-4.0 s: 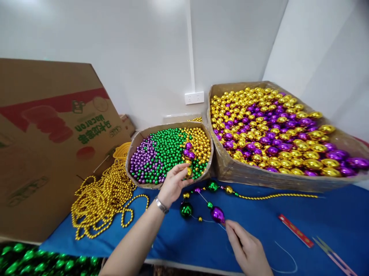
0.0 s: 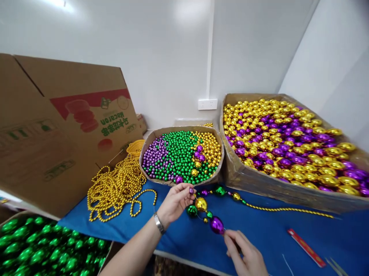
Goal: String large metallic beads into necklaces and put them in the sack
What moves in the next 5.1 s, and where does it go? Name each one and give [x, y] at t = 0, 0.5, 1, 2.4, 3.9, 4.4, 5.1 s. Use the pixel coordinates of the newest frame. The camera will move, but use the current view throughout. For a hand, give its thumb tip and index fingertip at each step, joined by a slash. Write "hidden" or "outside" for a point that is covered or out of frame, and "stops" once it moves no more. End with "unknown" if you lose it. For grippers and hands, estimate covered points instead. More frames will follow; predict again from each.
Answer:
long threading needle: [209, 215] [211, 214] hidden hidden [237, 206] [195, 232] [197, 235]
medium gold bead: [201, 205] [202, 205] [223, 216] hidden [169, 219] stops
medium purple bead: [217, 225] [217, 223] [226, 229] hidden [175, 207] stops
small purple bead: [192, 191] [197, 197] hidden hidden [178, 219] stops
left hand: [190, 189]/[192, 187] [200, 198]/[197, 193] [221, 203]/[219, 203] [213, 227]/[212, 229] [91, 242]/[85, 240] [161, 203]/[168, 197] [165, 200]/[176, 201]
right hand: [225, 238]/[221, 234] [228, 237]/[225, 230] [242, 227]/[235, 215] [347, 215]/[339, 213] [242, 230]/[234, 224] [216, 258]/[208, 250] [219, 261]/[209, 251]

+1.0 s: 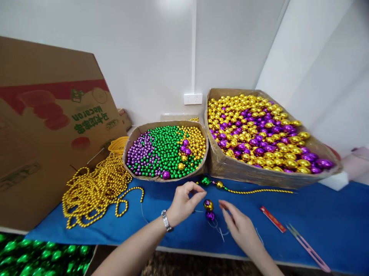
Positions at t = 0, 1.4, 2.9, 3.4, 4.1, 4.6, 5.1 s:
long threading needle: hidden hidden [220, 194] [182, 223] [184, 225] [182, 223] [190, 225]
medium gold bead: [208, 205] hidden [158, 214] stops
medium purple bead: [210, 215] hidden [163, 202] stops
large green bead: hidden hidden hidden [154, 204] [159, 202] [161, 203] [175, 212]
left hand: [205, 193]/[204, 193] [199, 216]/[198, 217] [69, 252]/[62, 251] [147, 200]/[154, 193] [151, 197]/[163, 196] [154, 198]/[163, 198] [169, 211]/[171, 202]
right hand: [224, 212]/[218, 202] [301, 190]/[296, 189] [223, 215]/[218, 210] [201, 244]/[194, 238] [204, 245]/[195, 238] [204, 243]/[195, 237] [203, 239]/[195, 233]

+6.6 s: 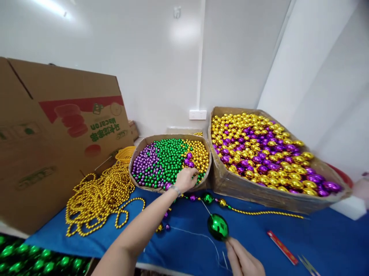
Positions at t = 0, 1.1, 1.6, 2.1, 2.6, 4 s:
long threading needle: hidden [200, 216] [202, 223] [203, 220] [195, 215] [197, 221]
large green bead: hidden [212, 232] [207, 230] [207, 237] [202, 262] [202, 262]
small gold bead: hidden [192, 205] [199, 218] hidden hidden hidden
medium purple bead: [168, 186] [168, 186] [168, 186] [168, 186] [174, 187] [183, 208]
left hand: [200, 178]/[200, 178] [192, 201]/[195, 200] [199, 217]/[198, 215] [197, 207]/[200, 205] [177, 189]/[179, 183] [189, 212]/[183, 194]

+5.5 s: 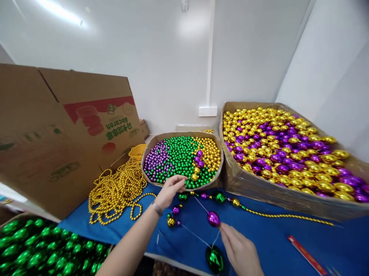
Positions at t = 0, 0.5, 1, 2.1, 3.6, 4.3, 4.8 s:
long threading needle: [202, 205] [203, 207] [203, 201] [209, 210] [199, 196] [208, 212] [221, 218]
medium purple bead: [213, 219] [214, 219] [217, 217] [214, 217] [217, 220] [217, 222] [228, 226]
small green bead: hidden [194, 195] [209, 207] [206, 207] [211, 211] [209, 213] [222, 218]
medium gold bead: [195, 177] [195, 177] [195, 176] [199, 197] [204, 203] [203, 205] [217, 212]
small purple bead: hidden hidden hidden hidden hidden [193, 196] [210, 204]
left hand: [185, 181]/[188, 180] [192, 193]/[195, 191] [198, 180]/[198, 173] [199, 196]/[197, 190] [183, 181]/[186, 178] [192, 191]/[192, 190] [211, 200]/[210, 200]
right hand: [224, 231]/[217, 224] [226, 232]/[219, 225] [227, 231]/[221, 223] [224, 230]/[218, 223] [224, 225]/[221, 217] [224, 228]/[221, 219] [232, 225]/[229, 218]

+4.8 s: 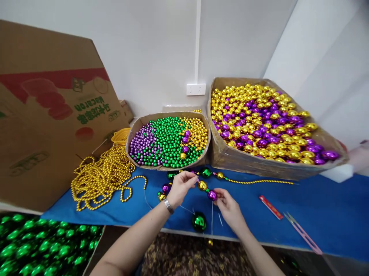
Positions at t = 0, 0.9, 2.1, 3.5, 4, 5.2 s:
beaded necklace strand: [213, 174] [213, 174] [206, 174] stops
long threading needle: [207, 190] [212, 196] hidden [232, 174] [184, 206] [193, 207]
medium purple bead: [213, 195] [206, 201] hidden [174, 196] stops
small green bead: [208, 190] hidden hidden [181, 198] stops
medium gold bead: [203, 186] [203, 194] hidden [187, 198] stops
small purple bead: [197, 180] [203, 188] hidden [196, 195] stops
large green bead: hidden hidden hidden hidden [155, 186] [178, 194]
left hand: [198, 177]/[196, 176] [204, 175]/[204, 176] [206, 206]/[205, 203] [94, 221]/[86, 225] [148, 182]/[154, 177] [178, 195]/[175, 184]
right hand: [216, 195]/[214, 190] [218, 195]/[214, 189] [310, 179]/[304, 179] [233, 198]/[228, 191] [202, 226]/[194, 218] [203, 221]/[196, 214]

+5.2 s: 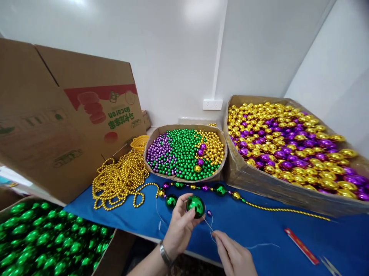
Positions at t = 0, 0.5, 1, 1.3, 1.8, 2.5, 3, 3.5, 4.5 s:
long threading needle: [209, 225] [210, 198] [219, 195] [225, 194] [241, 195] [239, 199] [235, 197] [230, 197] [220, 206]
large green bead: [195, 207] [222, 216] [229, 212] [233, 210] [244, 210] [242, 212] [240, 211] [238, 213] [227, 217]
left hand: [195, 208]/[191, 196] [206, 179]/[208, 175] [213, 164]/[217, 161] [212, 170]/[217, 169] [235, 273]/[245, 273] [234, 270]/[242, 270] [208, 161]/[211, 160] [216, 162]/[217, 161] [222, 203]/[218, 196]
right hand: [220, 243]/[211, 233] [233, 238]/[225, 228] unknown

